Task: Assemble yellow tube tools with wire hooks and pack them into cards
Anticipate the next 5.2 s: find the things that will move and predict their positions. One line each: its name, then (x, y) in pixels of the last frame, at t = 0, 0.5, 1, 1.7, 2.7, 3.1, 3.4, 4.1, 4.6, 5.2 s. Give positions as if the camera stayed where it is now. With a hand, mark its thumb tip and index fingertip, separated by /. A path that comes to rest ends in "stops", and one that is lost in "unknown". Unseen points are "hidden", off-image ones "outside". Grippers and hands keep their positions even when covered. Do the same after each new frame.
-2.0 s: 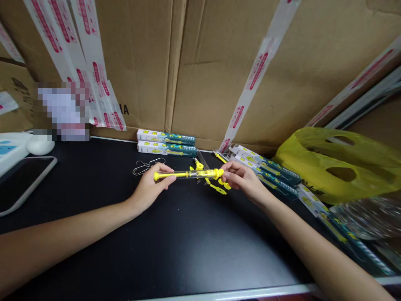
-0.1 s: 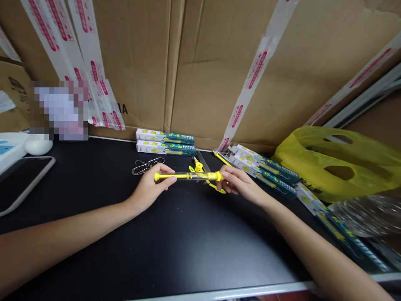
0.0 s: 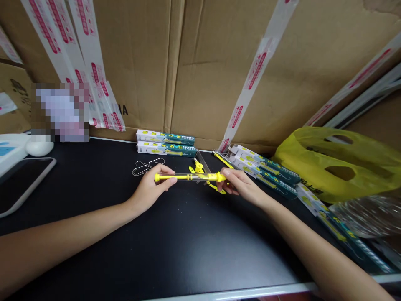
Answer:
right hand: (221, 171)/(221, 186) (223, 169)/(221, 183) (222, 171)/(221, 178) (221, 170)/(222, 188) (220, 172)/(218, 179) (218, 185)/(218, 176) (217, 183)/(218, 176) (217, 185)/(218, 176) (218, 186)/(222, 177) (215, 189)/(217, 180)

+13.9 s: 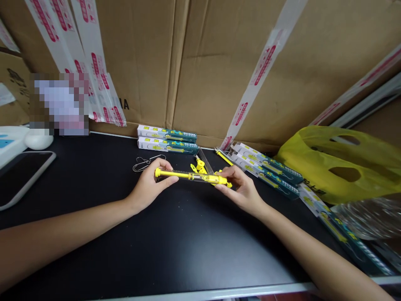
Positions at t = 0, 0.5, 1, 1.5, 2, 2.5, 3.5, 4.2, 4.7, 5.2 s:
yellow and clear tube spring scale: (191, 176) (191, 177) (191, 176) (190, 176) (190, 176) (191, 177) (175, 207) (162, 203) (163, 221) (163, 220)
left hand: (177, 177)/(171, 172) (176, 177)/(170, 172) (177, 177)/(171, 173) (176, 177)/(170, 172) (176, 176)/(170, 172) (178, 178)/(171, 173) (188, 198)/(189, 191) (176, 180)/(177, 178) (185, 204)/(185, 197) (184, 205)/(184, 199)
right hand: (216, 187)/(220, 179) (217, 188)/(223, 181) (217, 185)/(221, 180) (216, 185)/(216, 178) (216, 187)/(217, 180) (216, 187)/(218, 180) (190, 176)/(183, 168) (176, 177)/(174, 169) (156, 167)/(161, 166) (164, 168)/(163, 169)

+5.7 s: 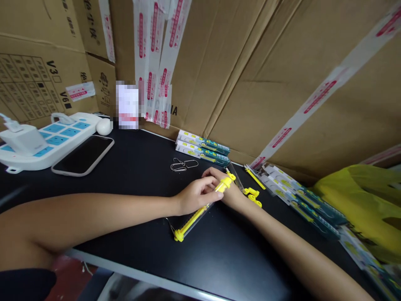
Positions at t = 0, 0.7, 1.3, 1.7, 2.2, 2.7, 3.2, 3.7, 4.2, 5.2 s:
yellow and clear tube spring scale: (203, 208) (200, 199) (198, 193) (200, 194) (200, 202) (200, 200) (198, 204) (196, 206) (197, 208) (196, 204)
U-shaped metal wire loop: hidden hidden (208, 190) (212, 198) (217, 207) (220, 198) (228, 189) (229, 194) (229, 190) (229, 184)
left hand: (227, 195)/(223, 193) (217, 179)/(217, 181) (212, 171)/(211, 174) (214, 173)/(212, 175) (222, 184)/(218, 186) (215, 181)/(217, 184) (221, 185)/(216, 194) (222, 190)/(216, 199) (226, 189)/(218, 197) (219, 181)/(214, 191)
right hand: (206, 184)/(205, 181) (268, 202)/(232, 205) (223, 191)/(228, 199) (206, 189)/(201, 186) (225, 205)/(220, 205) (220, 195)/(224, 194) (229, 184)/(234, 186) (225, 186)/(232, 191) (226, 195)/(227, 197) (220, 189)/(221, 196)

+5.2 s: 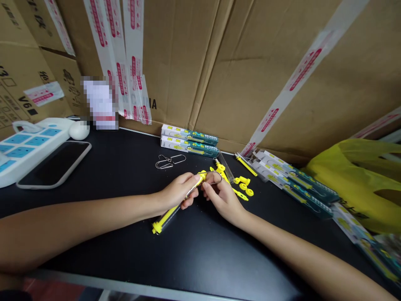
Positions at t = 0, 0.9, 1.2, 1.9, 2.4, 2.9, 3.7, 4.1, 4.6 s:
yellow and clear tube spring scale: (180, 202) (180, 200) (178, 198) (179, 200) (181, 203) (186, 189) (183, 187) (182, 186) (196, 176)
U-shaped metal wire loop: (212, 177) (216, 171) (213, 171) (213, 171) (216, 176) (218, 185) hidden hidden hidden
left hand: (202, 176)/(198, 186) (202, 177)/(200, 191) (200, 174)/(198, 195) (200, 173)/(204, 192) (203, 181)/(204, 192) (207, 190)/(202, 186) (199, 191)/(194, 188) (197, 192)/(193, 187) (198, 179)/(196, 177)
right hand: (204, 184)/(207, 191) (208, 183)/(209, 188) (209, 183)/(208, 189) (210, 182)/(211, 190) (208, 187)/(209, 192) (211, 189)/(206, 177) (205, 196)/(203, 189) (204, 195)/(199, 185) (216, 179)/(214, 171)

